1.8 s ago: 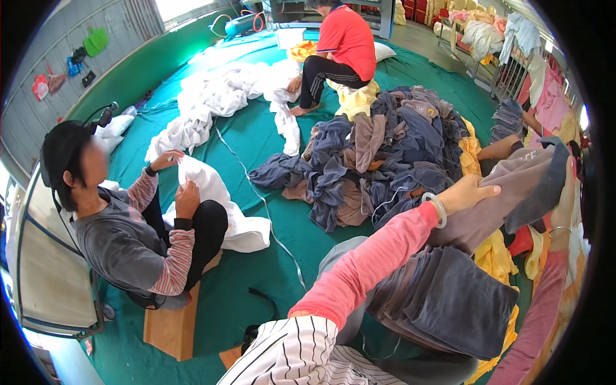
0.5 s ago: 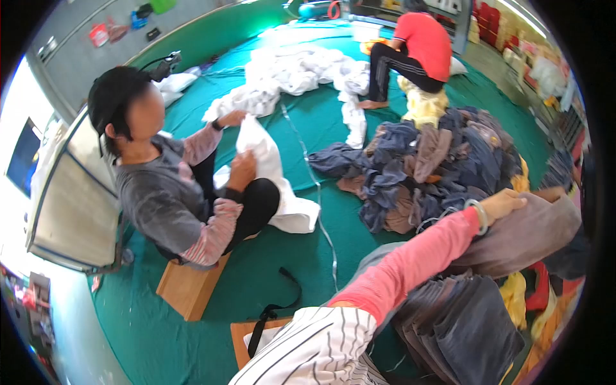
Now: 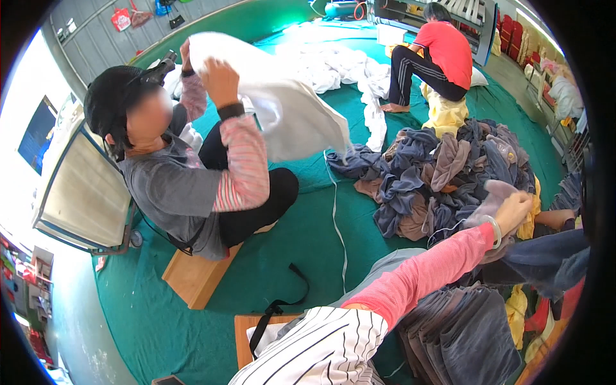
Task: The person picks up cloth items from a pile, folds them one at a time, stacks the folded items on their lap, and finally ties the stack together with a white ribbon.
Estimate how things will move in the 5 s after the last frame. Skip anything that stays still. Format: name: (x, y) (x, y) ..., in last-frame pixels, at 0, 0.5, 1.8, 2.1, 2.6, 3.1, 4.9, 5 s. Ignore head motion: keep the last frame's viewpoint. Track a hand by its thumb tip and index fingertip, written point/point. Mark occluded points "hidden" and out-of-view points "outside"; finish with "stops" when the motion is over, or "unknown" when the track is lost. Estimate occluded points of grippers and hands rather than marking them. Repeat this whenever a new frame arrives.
dark blue towel: hidden (552, 283) (506, 236) (534, 275) (534, 256) (544, 197) (530, 294) (530, 295)
mauve towel with white lettering: (493, 214) (498, 267) stops
left hand: (516, 189)/(513, 182) (529, 214)/(529, 232) (537, 264)/(546, 254) (541, 225)/(543, 237) (520, 185)/(522, 197) (515, 173)/(513, 189) (534, 242)/(533, 242) (534, 242)/(533, 243)

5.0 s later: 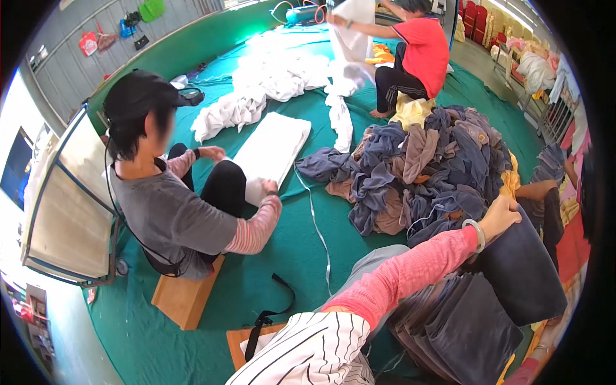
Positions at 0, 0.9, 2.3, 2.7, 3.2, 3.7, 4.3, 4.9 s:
dark blue towel: (522, 269) (516, 266) (504, 338) (487, 330) (498, 323) (459, 329) (470, 333) (470, 333)
mauve towel with white lettering: (480, 252) (480, 252) (480, 252) (480, 252) (480, 252) (404, 247) (520, 235) (499, 238)
left hand: (517, 219)/(515, 219) (515, 217)/(507, 214) (489, 338)/(500, 326) (497, 291)/(500, 278) (480, 279)/(496, 280) (416, 218)/(426, 218) (523, 242)/(532, 224) (514, 211)/(521, 212)

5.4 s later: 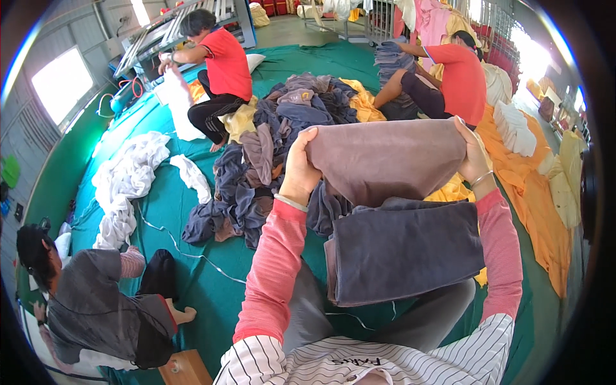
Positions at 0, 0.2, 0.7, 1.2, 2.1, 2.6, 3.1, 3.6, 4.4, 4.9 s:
mauve towel with white lettering: (385, 159) (402, 161) (440, 144) (464, 281) (440, 233) (434, 238) (410, 256) (413, 268) (409, 253) (409, 253)
dark blue towel: hidden hidden hidden hidden hidden hidden (282, 217) (251, 218) (316, 146) (416, 127)
left hand: (316, 130)/(324, 129) (330, 128)/(338, 128) (374, 94)/(365, 101) (345, 353)/(332, 341) (385, 240)/(380, 213) (338, 285)/(358, 270) (390, 276)/(398, 230) (258, 223)/(241, 208) (323, 122)/(328, 109) (398, 169)/(391, 168)
right hand: (457, 120)/(451, 121) (484, 127)/(474, 127) (530, 142)/(525, 134) (553, 294)/(546, 288) (501, 222)/(491, 217) (500, 238)/(499, 222) (447, 260)/(452, 221) (459, 259)/(465, 224) (440, 200)/(442, 154) (434, 72)/(422, 72)

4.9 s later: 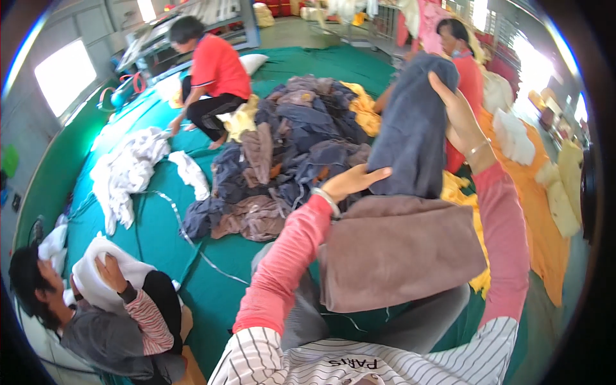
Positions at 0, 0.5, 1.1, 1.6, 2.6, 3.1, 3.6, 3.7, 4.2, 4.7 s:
dark blue towel: (412, 130) (403, 156) (410, 154) (482, 138) (443, 228) (408, 245) (401, 259) (403, 261) (409, 266) (399, 254)
mauve towel with yellow mark: (258, 217) (258, 217) (258, 217) (258, 217) (258, 217) (258, 217) (258, 217) (268, 204) (266, 197) (315, 139)
left hand: (394, 171)/(388, 170) (342, 124)/(353, 131) (338, 109)/(346, 112) (391, 127)/(384, 115) (354, 233)/(373, 225) (375, 321)/(400, 290) (261, 201)/(258, 194) (253, 218)/(250, 215) (267, 212)/(268, 215) (269, 109)/(283, 102)
right hand: (432, 78)/(420, 78) (479, 99)/(466, 106) (481, 151)/(475, 148) (558, 171)/(551, 158) (501, 227)/(503, 204) (465, 241)/(473, 221) (443, 250)/(451, 214) (444, 249)/(452, 214) (450, 250)/(459, 218) (440, 242)/(446, 211)

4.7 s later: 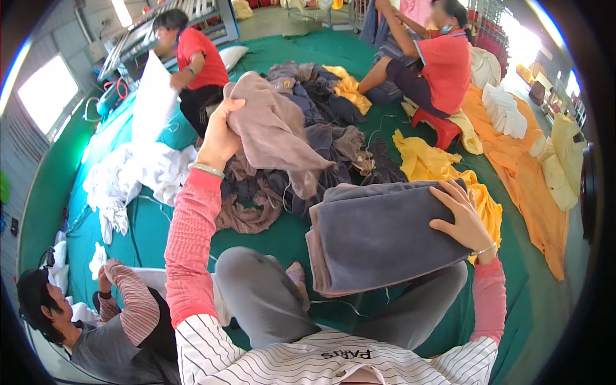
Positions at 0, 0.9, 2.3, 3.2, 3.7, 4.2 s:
mauve towel with yellow mark: (271, 130) (408, 121) (429, 260) (393, 244) (386, 240) hidden
mauve towel with white lettering: (255, 212) (255, 212) (255, 212) (255, 212) (266, 211) (274, 210)
left hand: (239, 102)/(253, 93) (302, 67)/(326, 71) (309, 344)/(316, 312) (299, 320)/(299, 303) (318, 177)/(312, 160) (277, 227)/(268, 219)
right hand: (432, 224)/(435, 190) (480, 85)/(464, 77) (565, 244)/(565, 225) (479, 223)/(477, 209) (427, 235)/(429, 198) unknown

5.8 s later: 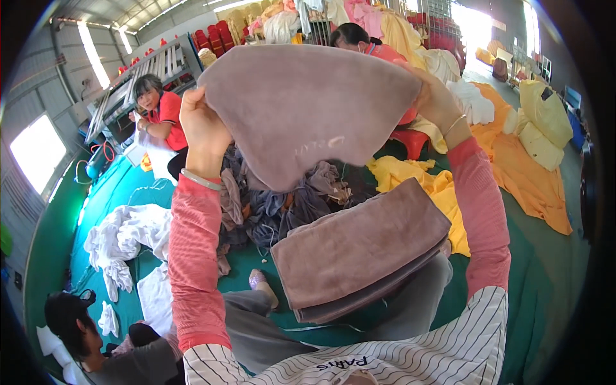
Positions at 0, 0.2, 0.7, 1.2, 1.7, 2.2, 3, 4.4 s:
mauve towel with white lettering: (308, 106) (342, 126) (345, 141) (345, 130) (393, 255) (370, 223) (350, 244) (330, 263)
dark blue towel: (295, 214) (295, 214) (295, 214) (295, 214) (295, 214) (295, 214) (295, 214) (285, 195)
left hand: (206, 90)/(229, 72) (268, 109)/(297, 112) (268, 108)/(281, 111) (244, 126)/(253, 123) (289, 346)/(296, 336) (316, 277)/(316, 256) (349, 287)/(353, 245) (277, 153)/(282, 139)
right hand: (407, 68)/(392, 65) (399, 76)/(388, 65) (426, 102)/(423, 81) (460, 101)/(457, 88) (535, 225)/(540, 197) (444, 196)/(440, 179) (399, 242)/(395, 203) (399, 219)/(383, 179)

